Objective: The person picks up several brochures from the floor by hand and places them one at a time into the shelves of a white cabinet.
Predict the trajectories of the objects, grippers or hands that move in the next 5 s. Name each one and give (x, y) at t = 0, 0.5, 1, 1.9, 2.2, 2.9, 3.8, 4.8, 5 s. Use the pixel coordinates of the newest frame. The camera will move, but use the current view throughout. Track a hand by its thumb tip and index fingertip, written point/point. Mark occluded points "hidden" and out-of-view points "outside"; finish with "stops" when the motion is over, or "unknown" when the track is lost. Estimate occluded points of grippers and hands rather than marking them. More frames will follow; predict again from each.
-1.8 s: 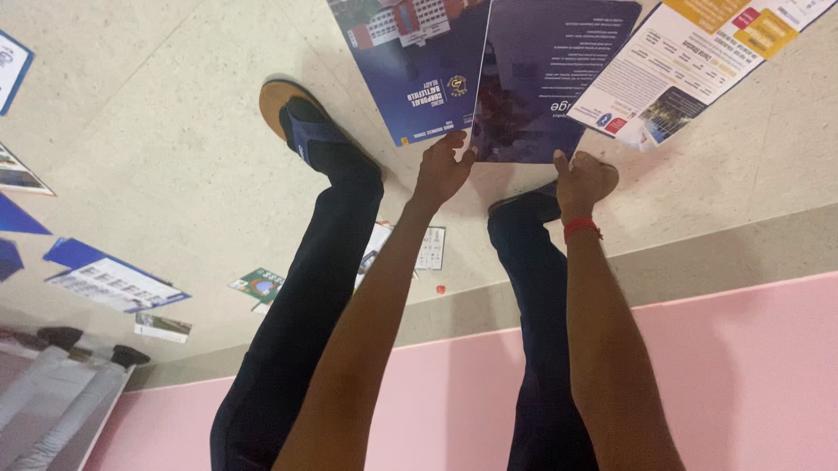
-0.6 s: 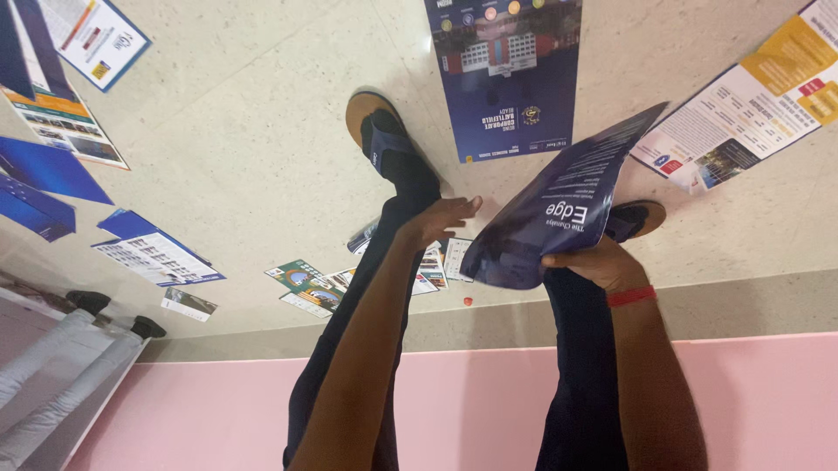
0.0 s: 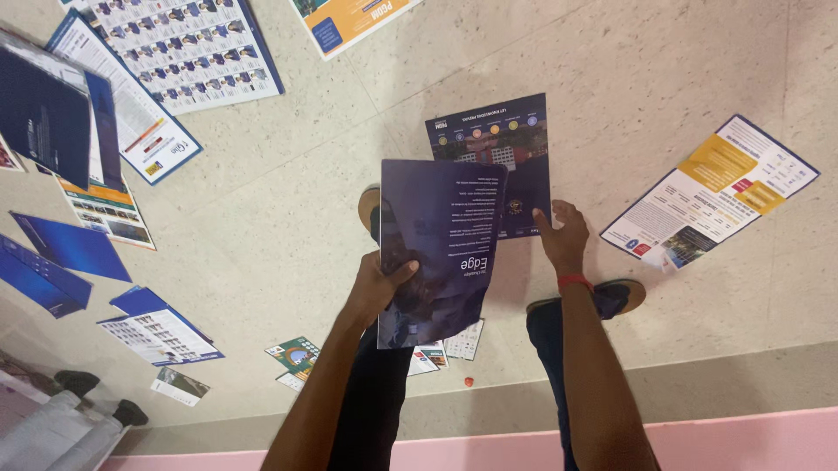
navy Chanakya Edge brochure: (439, 251) (425, 248) (482, 312) outside hidden hidden hidden hidden hidden
navy PGDM brochure with red building: (498, 150) (507, 162) (551, 180) hidden hidden hidden hidden hidden hidden
left hand: (419, 266)/(419, 258) (405, 263)/(403, 260) (434, 329)/(440, 310) unknown
right hand: (530, 219)/(549, 204) (513, 210)/(558, 200) (554, 290)/(551, 276) outside unknown

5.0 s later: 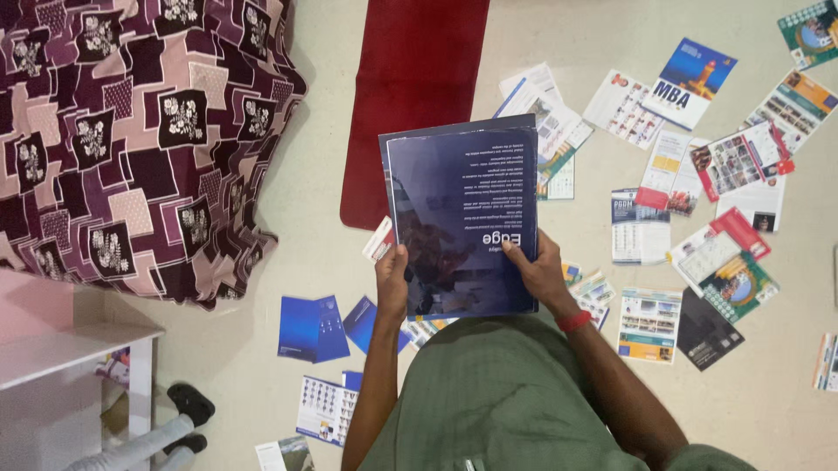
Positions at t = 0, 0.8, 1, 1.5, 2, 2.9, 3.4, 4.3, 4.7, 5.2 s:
navy Chanakya Edge brochure: (465, 222) outside outside outside outside outside outside outside outside outside
navy PGDM brochure with red building: (461, 126) outside outside outside outside outside outside outside hidden hidden
left hand: (404, 246)/(419, 255) outside outside outside outside outside outside outside outside outside
right hand: (506, 243)/(508, 235) outside outside outside outside outside outside outside outside outside

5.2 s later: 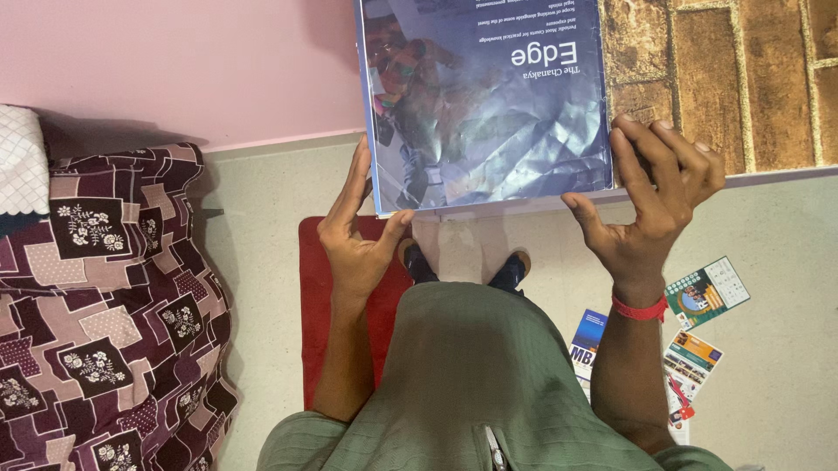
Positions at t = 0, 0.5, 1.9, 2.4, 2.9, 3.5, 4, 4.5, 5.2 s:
navy Chanakya Edge brochure: (487, 81) (487, 83) (476, 43) (476, 43) hidden hidden hidden hidden hidden
left hand: (415, 214)/(364, 154) (418, 216)/(371, 161) (425, 262)/(424, 264) (494, 263)/(487, 269) (555, 260)/(543, 254) (673, 306)/(662, 297) (656, 296)/(649, 287) (710, 303)/(707, 299) (626, 324)/(626, 320)
right hand: (555, 193)/(606, 139) (556, 193)/(608, 140) (532, 369)/(531, 369) (565, 371)/(564, 366) (555, 401)/(553, 396) (532, 387)/(527, 383) (528, 389)/(521, 384) (586, 399)/(581, 394) (585, 337)/(578, 329)

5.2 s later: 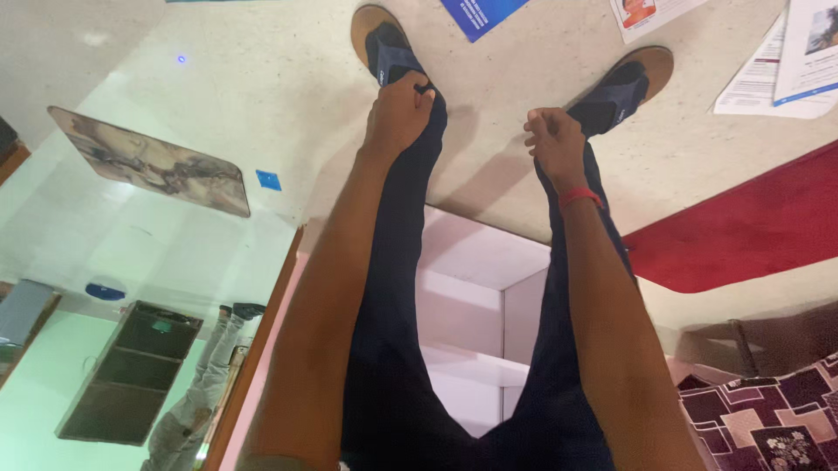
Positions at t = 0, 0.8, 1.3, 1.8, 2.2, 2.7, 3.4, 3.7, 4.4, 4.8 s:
MBA lighthouse brochure: (482, 13) outside outside (573, 253) outside hidden outside outside outside outside
left hand: (430, 95)/(422, 86) outside (442, 30)/(427, 31) (463, 243)/(486, 225) outside unknown
right hand: (531, 112)/(529, 121) (519, 8)/(527, 20) (540, 53)/(541, 45) (628, 338)/(620, 294) outside outside outside outside outside outside

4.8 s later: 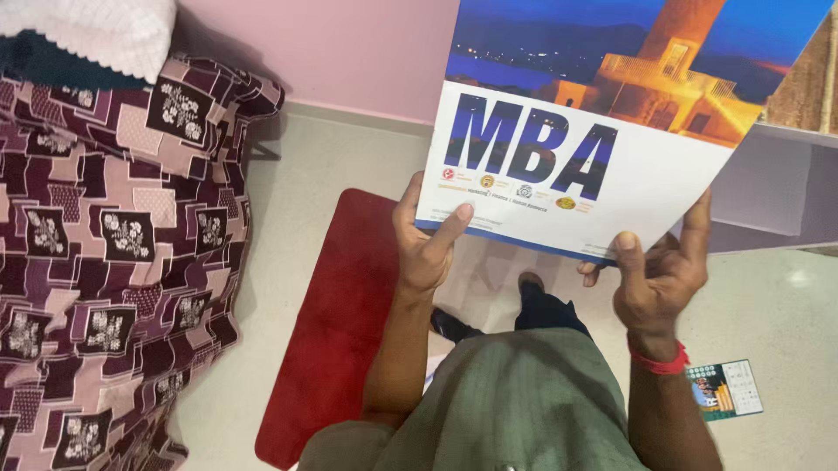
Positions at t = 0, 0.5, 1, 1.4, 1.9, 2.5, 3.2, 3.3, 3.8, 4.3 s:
MBA lighthouse brochure: (609, 79) outside outside outside outside outside outside outside (601, 30) (601, 30)
left hand: (461, 206)/(454, 174) (518, 86)/(509, 65) (515, 60)/(494, 16) (532, 112)/(481, 16) (523, 100)/(485, 26) (523, 100)/(486, 31) (525, 102)/(490, 37) (526, 101)/(493, 34) (499, 140)/(498, 120) (470, 211)/(463, 218)
right hand: (624, 228)/(693, 167) (721, 103)/(778, 21) (685, 74)/(729, 17) (623, 127)/(729, 65) (641, 137)/(696, 101) (645, 135)/(690, 109) (655, 146)/(702, 115) (652, 140)/(700, 111) (645, 152)/(753, 121) (587, 275)/(579, 291)

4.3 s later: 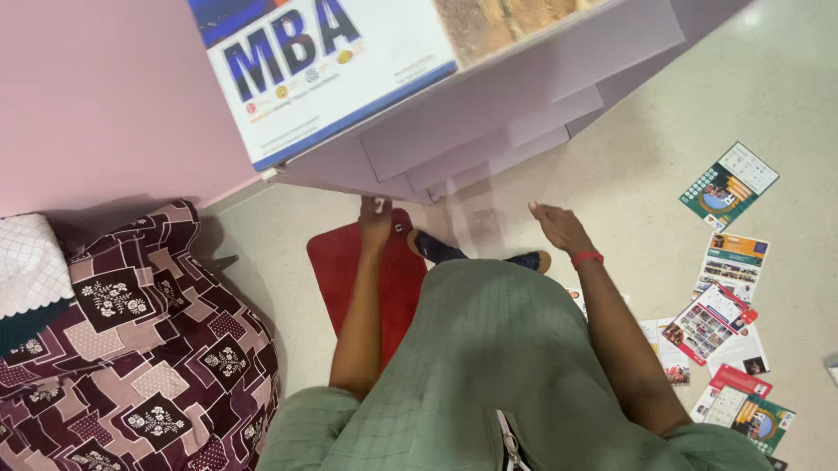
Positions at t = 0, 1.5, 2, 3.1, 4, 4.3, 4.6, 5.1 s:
white brochure with QR codes and building photo: hidden (516, 356) (516, 356) (516, 356) (516, 356) (516, 356) (516, 356) (532, 380)
left hand: (396, 216)/(396, 225) (606, 185)/(597, 181) (663, 220)/(657, 215) (577, 331)/(573, 323) (497, 342)/(494, 334) (491, 334)/(499, 319) (493, 332)/(501, 315) (516, 354)/(516, 346)
right hand: (531, 204)/(537, 217) (604, 377)/(578, 348) (482, 344)/(471, 316) (492, 452)/(487, 443) (491, 388)/(486, 388) (490, 370)/(489, 377) (494, 361)/(495, 374) (512, 392)/(506, 392)

